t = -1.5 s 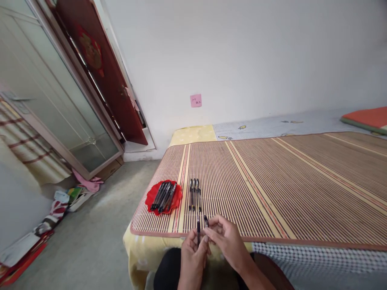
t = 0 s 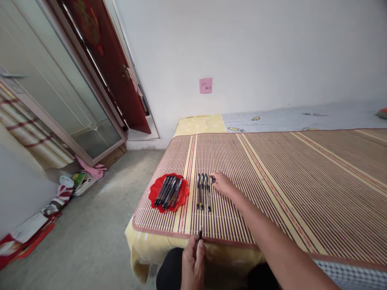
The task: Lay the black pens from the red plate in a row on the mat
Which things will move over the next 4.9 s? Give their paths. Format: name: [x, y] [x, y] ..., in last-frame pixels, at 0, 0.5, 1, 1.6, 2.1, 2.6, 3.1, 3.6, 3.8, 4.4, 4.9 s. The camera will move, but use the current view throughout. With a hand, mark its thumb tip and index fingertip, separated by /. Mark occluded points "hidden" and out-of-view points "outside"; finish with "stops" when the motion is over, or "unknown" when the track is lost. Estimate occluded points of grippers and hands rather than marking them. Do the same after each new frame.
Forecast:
black pen: [200, 238] [200, 237] [197, 233] [216, 249] [223, 259] [222, 252] [224, 262] [228, 268] [224, 263] [213, 250] [220, 247]
left hand: [204, 240]/[206, 252] [204, 241]/[206, 251] [202, 236]/[204, 244] [220, 248]/[215, 255] [224, 249]/[228, 262] [225, 250]/[223, 259] [226, 253]/[230, 267] [231, 263]/[233, 282] [229, 256]/[231, 272] [226, 246]/[219, 252] [226, 244]/[225, 260]
right hand: [215, 185]/[209, 177] [212, 185]/[207, 175] [216, 186]/[211, 182] [215, 232]/[217, 239] [221, 233]/[223, 241] [224, 232]/[219, 236] [229, 235]/[223, 240] [259, 212]/[252, 213] [260, 212]/[253, 213] [235, 233]/[227, 230] [232, 233]/[231, 237]

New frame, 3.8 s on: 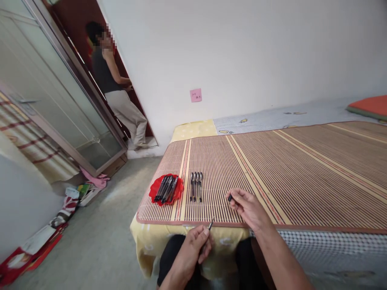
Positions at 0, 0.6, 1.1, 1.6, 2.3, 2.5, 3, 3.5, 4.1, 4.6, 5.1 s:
black pen: [207, 234] [198, 224] [203, 221] [210, 221] [213, 224] [213, 223] [213, 229] [212, 221] [213, 223] [205, 217] [201, 214]
thin pen refill: hidden hidden hidden hidden hidden hidden hidden hidden hidden [222, 213] [213, 213]
left hand: [210, 227]/[213, 241] [207, 218]/[203, 226] [206, 217]/[208, 230] [211, 221]/[216, 232] [214, 223]/[218, 233] [214, 223]/[219, 232] [215, 221]/[221, 232] [214, 216]/[213, 222] [215, 220]/[212, 230] [215, 217]/[212, 222] [213, 216]/[212, 215]
right hand: [230, 192]/[229, 195] [212, 208]/[209, 209] [210, 209]/[212, 215] [220, 201]/[216, 203] [221, 202]/[218, 203] [218, 206]/[216, 208] [216, 215]/[213, 219] [213, 212]/[211, 217] [216, 204]/[218, 211] [229, 192]/[231, 200] [222, 203]/[218, 200]

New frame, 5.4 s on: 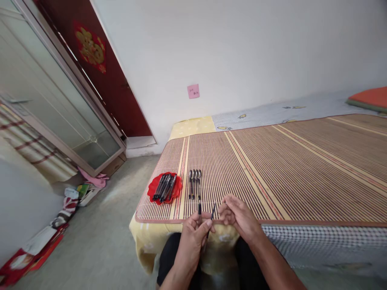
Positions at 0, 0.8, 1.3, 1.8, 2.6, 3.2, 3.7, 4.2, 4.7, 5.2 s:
black pen: [200, 215] [204, 218] [204, 218] [205, 218] [201, 217] [201, 217] [198, 215] [199, 209] [202, 196] [203, 186]
thin pen refill: [212, 214] [217, 219] [218, 219] [219, 219] [216, 220] [216, 220] [211, 215] [211, 216] [212, 200] [207, 190]
left hand: [212, 218]/[211, 217] [217, 224]/[216, 225] [216, 224]/[217, 226] [217, 224]/[218, 225] [217, 226]/[215, 225] [218, 226]/[215, 225] [213, 219]/[211, 220] [201, 207]/[210, 212] [204, 194]/[208, 200] [202, 186]/[201, 181]
right hand: [224, 197]/[223, 202] [222, 196]/[222, 203] [221, 201]/[222, 207] [222, 200]/[222, 207] [218, 209]/[220, 212] [217, 212]/[219, 214] [212, 204]/[207, 208] [210, 196]/[211, 198] [207, 184]/[209, 185] [207, 182]/[206, 183]

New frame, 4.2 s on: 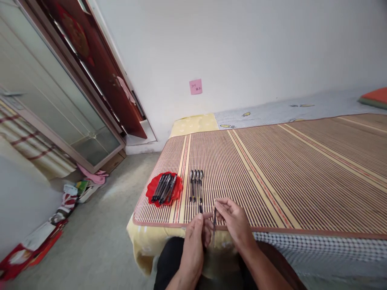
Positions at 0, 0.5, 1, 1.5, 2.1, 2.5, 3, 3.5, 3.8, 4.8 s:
black pen: [201, 214] [204, 199] [204, 188] [209, 194] [205, 189] stops
thin pen refill: [214, 223] [215, 204] [209, 192] [211, 195] hidden hidden hidden hidden hidden hidden
left hand: [203, 213]/[213, 217] [206, 198]/[210, 203] [204, 187]/[203, 183] [208, 209]/[215, 203] [206, 203]/[211, 200] stops
right hand: [214, 201]/[215, 202] [210, 186]/[212, 187] [209, 183]/[208, 185] [212, 186]/[206, 182] stops

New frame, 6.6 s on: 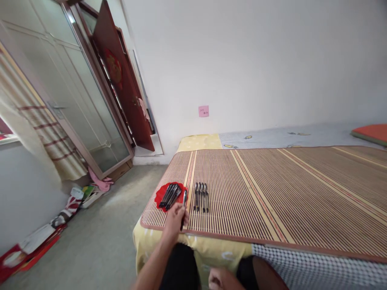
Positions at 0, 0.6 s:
black pen: [184, 208] [214, 257]
left hand: [186, 203]/[186, 209] [215, 261]/[213, 267]
right hand: [206, 284]/outside [210, 247]/[207, 247]

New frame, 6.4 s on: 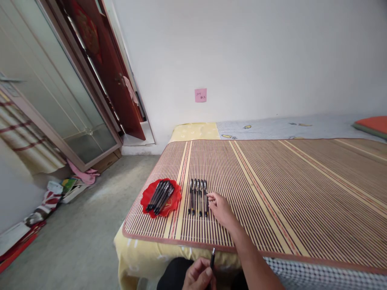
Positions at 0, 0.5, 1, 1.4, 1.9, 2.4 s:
black pen: hidden hidden [209, 251] [213, 270] [218, 277] [215, 276]
right hand: [211, 203]/[206, 196] [211, 201]/[206, 195] [214, 233]/[210, 235] [213, 251]/[215, 258] [216, 256]/[217, 262] [216, 259]/[214, 259]

